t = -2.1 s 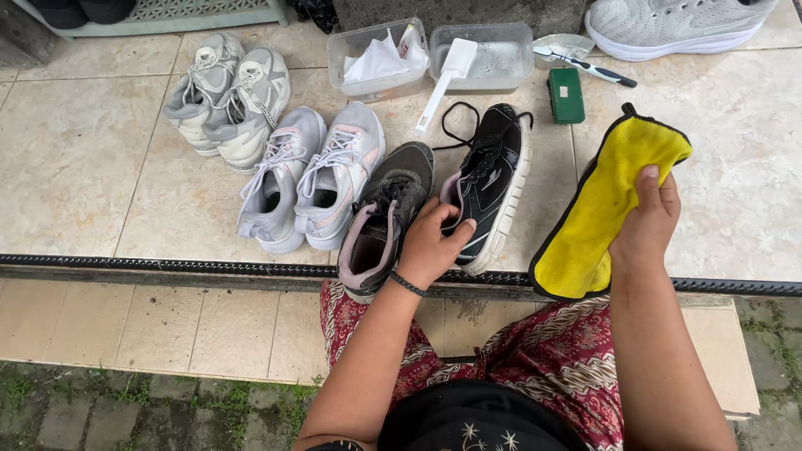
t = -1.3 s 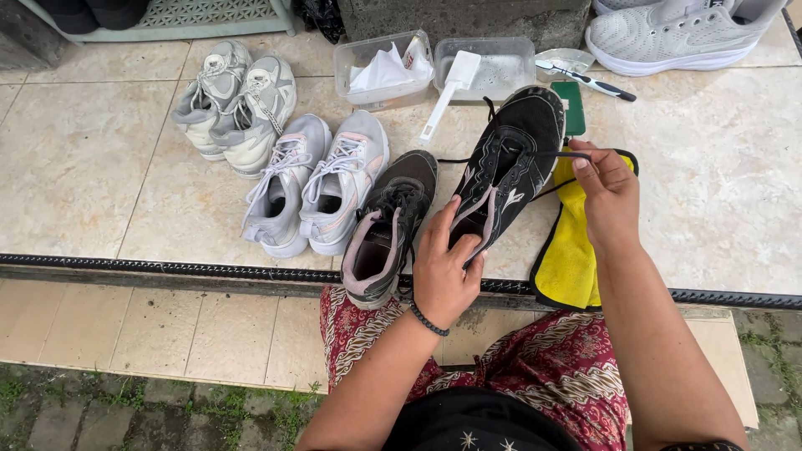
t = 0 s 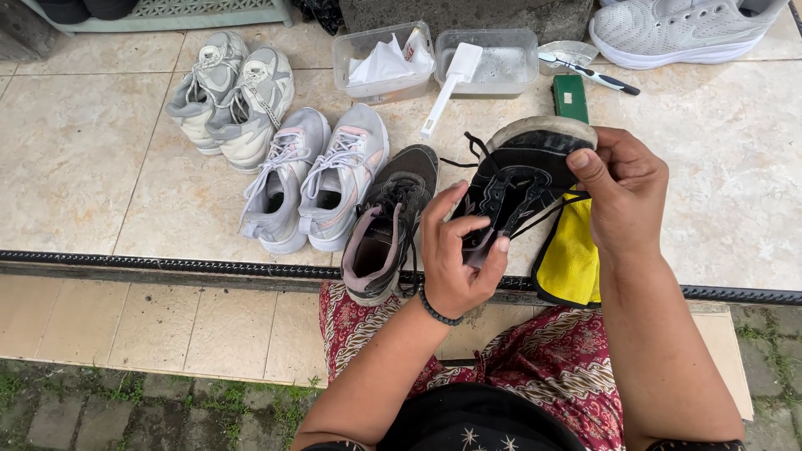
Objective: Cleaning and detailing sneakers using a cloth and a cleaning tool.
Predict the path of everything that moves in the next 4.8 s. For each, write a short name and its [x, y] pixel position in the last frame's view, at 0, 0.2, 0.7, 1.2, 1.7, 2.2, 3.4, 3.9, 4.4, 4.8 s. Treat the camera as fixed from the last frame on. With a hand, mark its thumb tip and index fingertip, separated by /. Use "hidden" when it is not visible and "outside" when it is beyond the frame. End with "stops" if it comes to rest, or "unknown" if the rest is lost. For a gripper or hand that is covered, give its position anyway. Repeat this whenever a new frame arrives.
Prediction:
black sneaker with white sole: [520, 178] [510, 187] [512, 193] [516, 200] [515, 196] [513, 202] [514, 197] [516, 188] [510, 183] [503, 175]
left hand: [500, 239]/[483, 219] [523, 184]/[499, 147] [508, 175]/[494, 157] [510, 178]/[512, 160] [516, 175]/[499, 155] [528, 186]/[494, 161] [494, 173]/[515, 141] [496, 205]/[483, 169] [498, 207]/[473, 170] [486, 191]/[457, 154]
right hand: [575, 151]/[577, 135] [553, 175]/[551, 146] [559, 172]/[547, 149] [550, 176]/[556, 154] [554, 176]/[546, 150] [542, 180]/[543, 154] [585, 165]/[578, 140] [594, 156]/[587, 136] [574, 169]/[584, 128] [561, 188]/[569, 173]

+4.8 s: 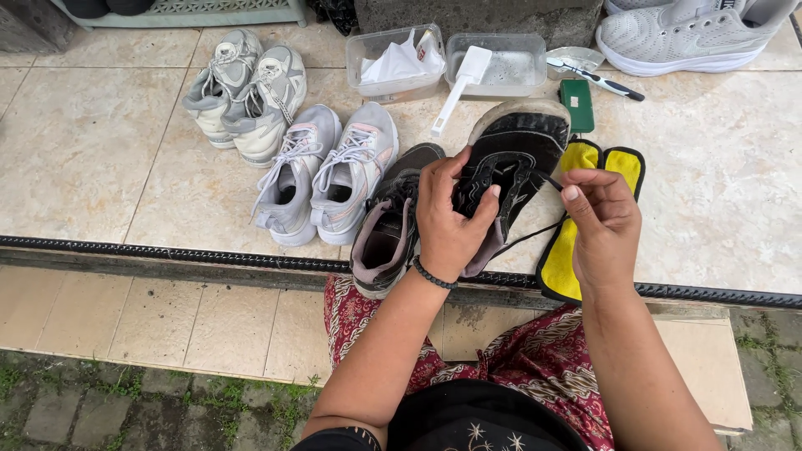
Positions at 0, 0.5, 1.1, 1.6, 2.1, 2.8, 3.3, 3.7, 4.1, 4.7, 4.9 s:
black sneaker with white sole: [511, 173] [503, 166] [511, 143] [477, 164] [479, 156] [487, 165] [540, 163] [568, 154] [536, 179] [516, 179] [515, 183]
left hand: [494, 187]/[467, 151] [482, 179]/[455, 141] [492, 191]/[475, 161] [470, 188]/[472, 168] [501, 240]/[487, 172] [492, 174]/[505, 121] [492, 151]/[504, 111] [475, 232]/[478, 209] [486, 188]/[487, 189] [484, 124]/[490, 88] [510, 150]/[518, 117]
right hand: [567, 188]/[575, 173] [515, 228]/[517, 218] [507, 224]/[512, 193] [519, 219]/[523, 192] [504, 235]/[481, 209] [485, 231]/[496, 206] [561, 204]/[581, 198] [606, 209]/[626, 198] [557, 221]/[578, 214] [505, 235]/[530, 204] [540, 227]/[549, 180]

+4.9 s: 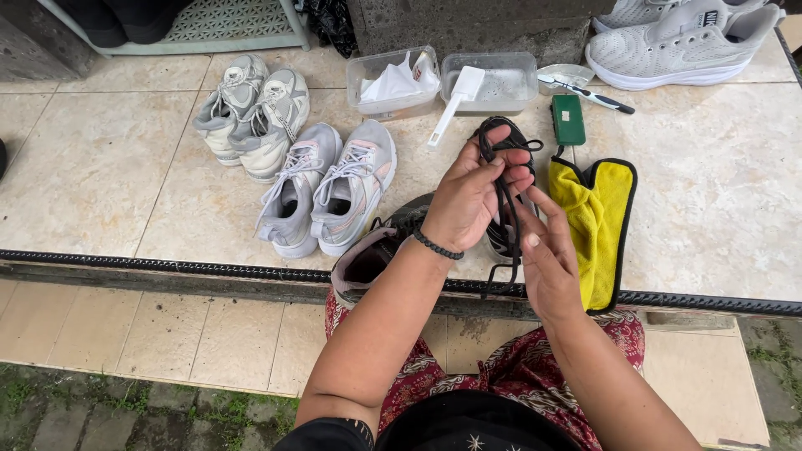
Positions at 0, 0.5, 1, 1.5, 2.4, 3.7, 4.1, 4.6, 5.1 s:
black sneaker with white sole: [508, 194] [503, 186] [504, 185] [504, 175] [500, 168] [496, 169] [497, 171] stops
white and black toothbrush: [586, 94] [586, 94] [586, 94] [586, 94] [580, 98] [521, 92] [530, 87] [519, 92] [522, 85]
left hand: [501, 162]/[507, 131] [426, 168]/[429, 170] [486, 229]/[466, 229] [501, 188]/[495, 171] [500, 192]/[491, 185] stops
right hand: [531, 236]/[539, 190] [587, 192]/[580, 174] [516, 197]/[513, 177] [529, 183]/[514, 185] [604, 118]/[608, 100] [541, 113]/[543, 105] [546, 106]/[548, 98] [536, 106]/[536, 98] [534, 108]/[535, 99]

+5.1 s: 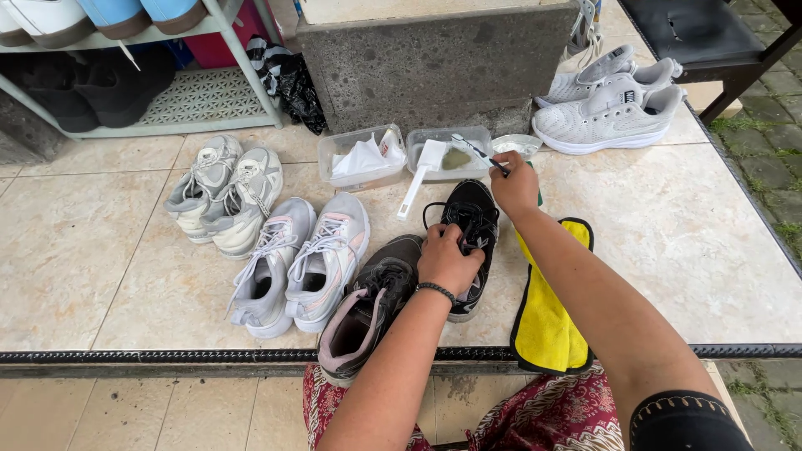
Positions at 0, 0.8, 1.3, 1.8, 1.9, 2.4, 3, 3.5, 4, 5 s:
black sneaker with white sole: [470, 234] [474, 231] [471, 235] [485, 242] [491, 244] [471, 245] [476, 243] [474, 240] stops
white and black toothbrush: [480, 153] [489, 169] [495, 163] [536, 226] [532, 233] [516, 251] [509, 231] [509, 228] [508, 238] [506, 250]
left hand: [475, 251]/[463, 248] [478, 246]/[467, 243] [496, 263]/[471, 249] [490, 246]/[458, 236] [494, 252]/[466, 244] [488, 254]/[459, 243] [493, 269]/[474, 236] [488, 265]/[469, 234] [485, 261]/[465, 231] [485, 258]/[467, 230]
right hand: [493, 171]/[494, 163] [507, 192]/[508, 182] [514, 184]/[516, 176] [546, 252]/[544, 246] [540, 261]/[542, 253] [528, 288]/[530, 270] [525, 263]/[522, 239] [525, 259]/[523, 235] [523, 270]/[521, 247] [526, 289]/[522, 263]

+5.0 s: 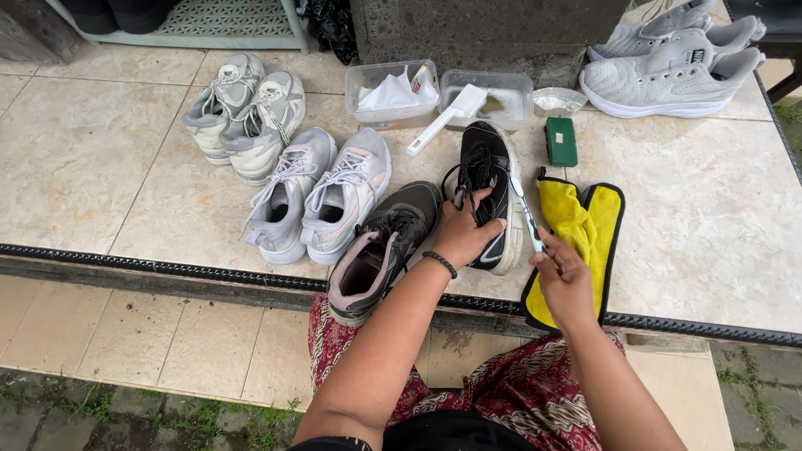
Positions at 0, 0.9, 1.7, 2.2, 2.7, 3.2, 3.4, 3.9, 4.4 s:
white and black toothbrush: [526, 213] [533, 198] [533, 164] [539, 167] [536, 155] [525, 139] [529, 141] [536, 148] [522, 138]
right hand: [539, 256]/[540, 229] [544, 236]/[544, 210] [553, 189]/[545, 167] [567, 202]/[557, 181] [566, 182]/[555, 164] [555, 160]/[541, 147] [561, 162]/[550, 147] [570, 173]/[556, 156] [549, 159]/[538, 144]

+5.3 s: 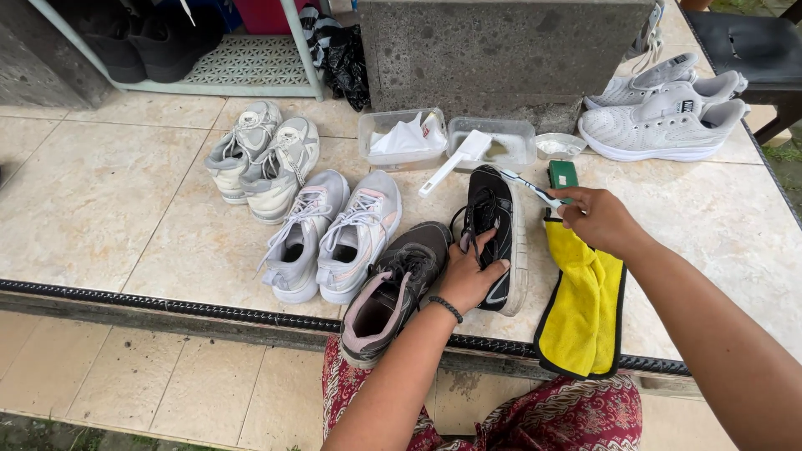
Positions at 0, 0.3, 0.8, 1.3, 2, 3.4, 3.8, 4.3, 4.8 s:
white and black toothbrush: [534, 189] [516, 180] [522, 197] [556, 237] [538, 231] [534, 273] [527, 245] [530, 264] [539, 286]
left hand: [505, 260]/[491, 230] [501, 262]/[488, 231] [500, 262]/[487, 231] [501, 259]/[484, 230] [523, 286]/[492, 227] [526, 283]/[488, 229] [525, 308]/[487, 229] [527, 309]/[486, 231] [533, 306]/[488, 230]
right hand: [566, 212]/[552, 196] [538, 197]/[528, 184] [543, 224]/[534, 207] [570, 278]/[564, 250] [556, 269]/[547, 235] [552, 309]/[547, 276] [542, 281]/[539, 249] [547, 302]/[543, 268] [553, 319]/[549, 285]

